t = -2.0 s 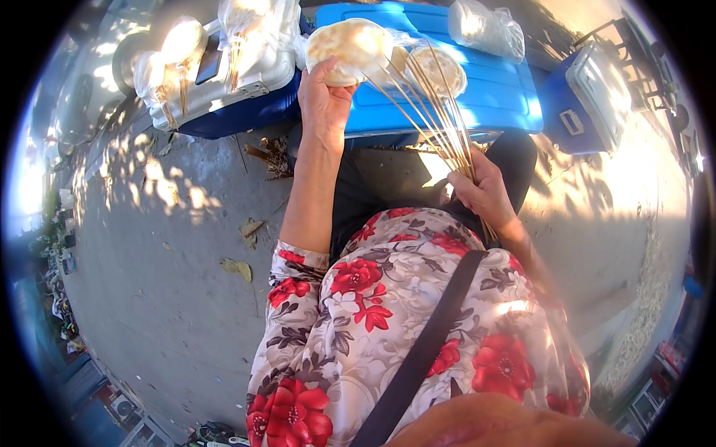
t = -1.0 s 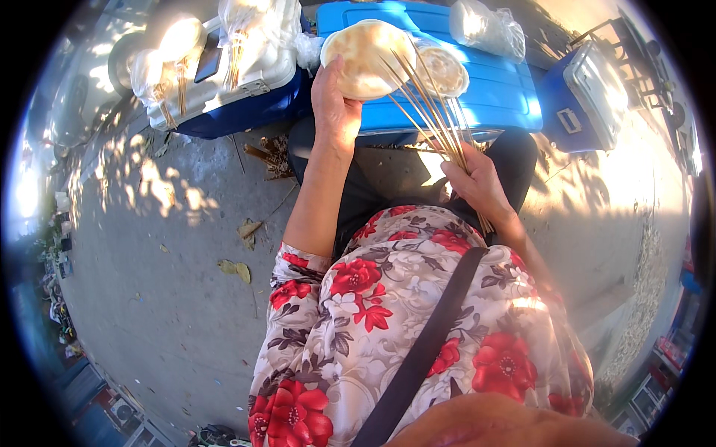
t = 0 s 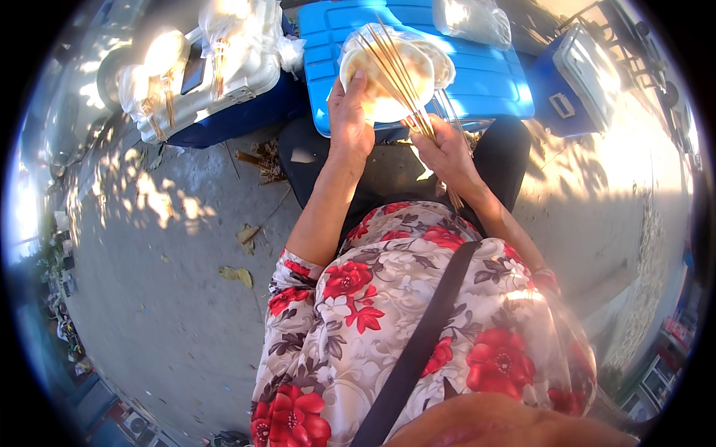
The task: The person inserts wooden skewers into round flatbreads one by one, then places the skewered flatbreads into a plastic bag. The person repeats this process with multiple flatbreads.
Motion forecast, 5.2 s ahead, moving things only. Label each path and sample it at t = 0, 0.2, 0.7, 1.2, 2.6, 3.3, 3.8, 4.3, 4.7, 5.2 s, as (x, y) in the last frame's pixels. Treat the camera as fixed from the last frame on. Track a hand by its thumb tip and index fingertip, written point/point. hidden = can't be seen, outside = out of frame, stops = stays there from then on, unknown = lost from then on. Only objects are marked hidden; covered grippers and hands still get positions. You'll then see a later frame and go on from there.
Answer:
round flatbread: (387, 79) (354, 67) (336, 65) (333, 66) (406, 93) (433, 61) (435, 65) (439, 63) (437, 62) (428, 59)
round flatbread: hidden hidden hidden hidden (380, 50) hidden hidden hidden (382, 44) (366, 45)
bunch of wooden skewers: (416, 114) (435, 125) (453, 144) (455, 144) (441, 116) (445, 86) (441, 112) (442, 108) (439, 102) (437, 98)
clear plastic bag: (356, 42) (356, 42) (356, 42) (356, 42) (356, 42) (357, 48) (361, 46) (365, 46) (374, 37) (378, 72)
left hand: (360, 71)/(360, 61) (334, 65)/(331, 53) (322, 63)/(310, 52) (320, 65)/(308, 53) (393, 89)/(384, 73) (375, 71)/(366, 51) (389, 74)/(387, 43) (378, 58)/(381, 49) (375, 41)/(383, 31) (365, 49)/(368, 21)
right hand: (416, 134)/(406, 127) (437, 148)/(424, 139) (451, 172)/(440, 150) (453, 176)/(443, 153) (438, 132)/(437, 123) (446, 97)/(448, 100) (433, 130)/(449, 117) (438, 128)/(443, 117) stops

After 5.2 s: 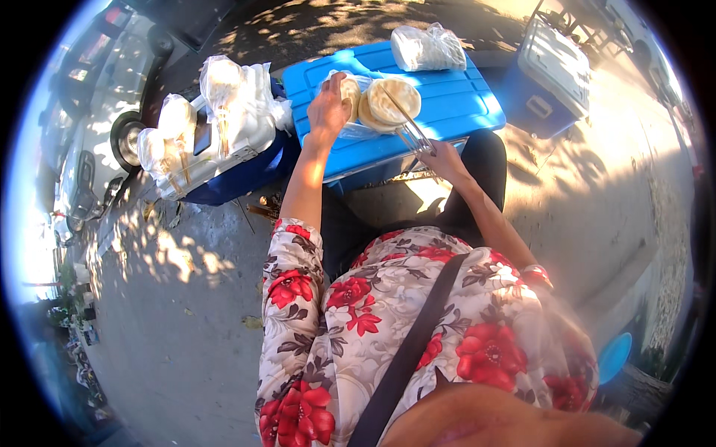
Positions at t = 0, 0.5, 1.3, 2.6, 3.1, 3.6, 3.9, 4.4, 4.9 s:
round flatbread: (345, 97) (323, 93) (332, 106) (365, 116) (374, 121) (368, 118) (337, 114) (348, 116) (374, 124)
bunch of wooden skewers: (416, 132) (421, 132) (418, 160) (410, 155) (412, 157) (418, 152) (435, 172) (436, 169) (423, 152)
left hand: (344, 101)/(342, 76) (319, 101)/(292, 90) (312, 114)/(313, 106) (335, 113)/(340, 104) (350, 121)/(353, 110) (343, 117)/(345, 107) (315, 112)/(317, 106) (328, 113)/(326, 104) (361, 120)/(354, 108)
right hand: (420, 155)/(422, 147) (424, 155)/(428, 143) (418, 174)/(406, 161) (412, 173)/(405, 166) (415, 177)/(407, 165) (419, 172)/(408, 165) (442, 195)/(427, 175) (439, 187)/(426, 168) (423, 165)/(418, 158)

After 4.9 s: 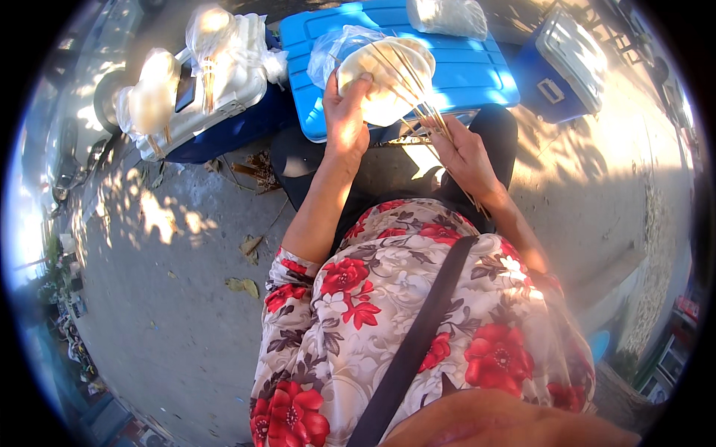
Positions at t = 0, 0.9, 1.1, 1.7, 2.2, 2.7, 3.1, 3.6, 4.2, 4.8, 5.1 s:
round flatbread: (384, 82) (414, 61) (408, 60) (407, 60) (420, 63) (399, 57) (398, 58) (399, 53) (411, 63) (406, 72) hidden
stack of skewered flatbreads: (407, 67) (407, 67) (407, 67) (407, 67) (407, 67) (407, 67) (407, 64) (407, 62) (415, 66) (421, 72) (429, 74)
bunch of wooden skewers: (436, 120) (448, 92) (441, 81) (310, 109) (336, 34) (341, 33) (345, 35) (345, 35) (352, 30) (373, 17) (412, 71)
clear plastic bag: (333, 54) (333, 54) (333, 54) (333, 54) (358, 60) (358, 60) (360, 61) (358, 60) (370, 55) (385, 45) (385, 44)
left hand: (370, 75)/(361, 62) (376, 98)/(377, 89) (384, 110)/(387, 103) (311, 76)/(323, 71) (343, 40)/(335, 37) (356, 38)/(343, 35) (356, 38)/(345, 37) (359, 40)/(346, 37) (367, 33)/(355, 32) (383, 17)/(380, 17) (436, 73)/(447, 63)
right hand: (435, 134)/(429, 125) (440, 97)/(435, 100) (440, 89)/(445, 96) (428, 110)/(441, 94) (444, 114)/(447, 101) (424, 105)/(430, 87) (421, 116)/(428, 104) (428, 108)/(434, 103) (421, 124)/(429, 104) (432, 123)/(436, 105) (439, 115)/(441, 98)

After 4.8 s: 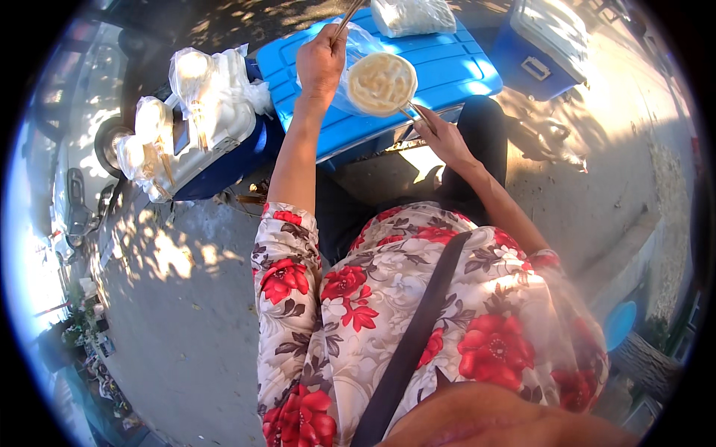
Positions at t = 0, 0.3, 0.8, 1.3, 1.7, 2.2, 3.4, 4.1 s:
stack of skewered flatbreads: (380, 85) (384, 84) (373, 75) (379, 61) (378, 58) (378, 56) (356, 69) (343, 49)
bunch of wooden skewers: (337, 36) (383, 81) (395, 116) (327, 100) (350, 99) (356, 120) (335, 33) (390, 114)
clear plastic bag: (354, 60) (352, 60) (365, 73) (378, 58) (376, 57) (373, 63) (338, 67) (340, 62)
left hand: (346, 34)/(343, 33) (407, 78)/(415, 66) (430, 110)/(440, 93) (353, 89)/(327, 80) (370, 90)/(364, 92) (374, 118)/(372, 121) (353, 25)/(348, 20) (400, 105)/(406, 93)
right hand: (416, 127)/(418, 108) (421, 118)/(421, 100) (419, 118)/(413, 130) (429, 101)/(410, 104) (423, 96)/(406, 101) (431, 84)/(414, 91) (385, 101)/(379, 94) (376, 109)/(372, 97)

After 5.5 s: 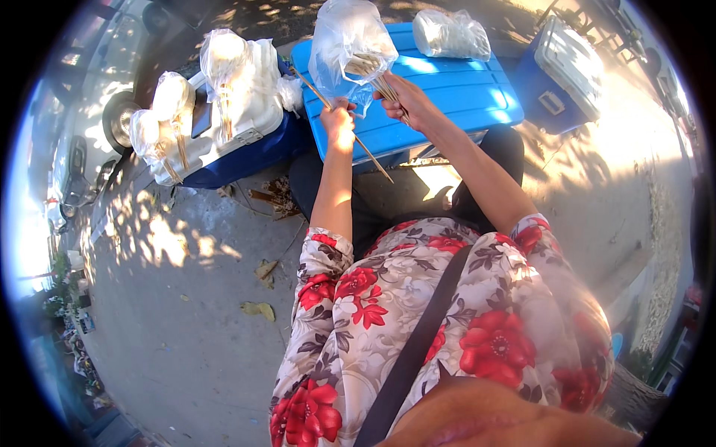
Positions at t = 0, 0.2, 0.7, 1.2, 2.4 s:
stack of skewered flatbreads: (358, 49) (354, 49) (346, 57) (341, 57) (351, 63)
bunch of wooden skewers: (341, 123) (352, 129) (367, 142) (380, 129) (383, 130)
clear plastic bag: (350, 51) (348, 51) (339, 55) (336, 55) (350, 67)
left hand: (344, 97)/(346, 100) (353, 103)/(353, 105) (362, 116)/(364, 115) (369, 99)/(382, 100) (368, 104)/(379, 94)
right hand: (388, 71)/(377, 84) (379, 76)/(370, 83) (377, 101)/(381, 91) (373, 98)/(378, 82) (393, 113)/(388, 106)

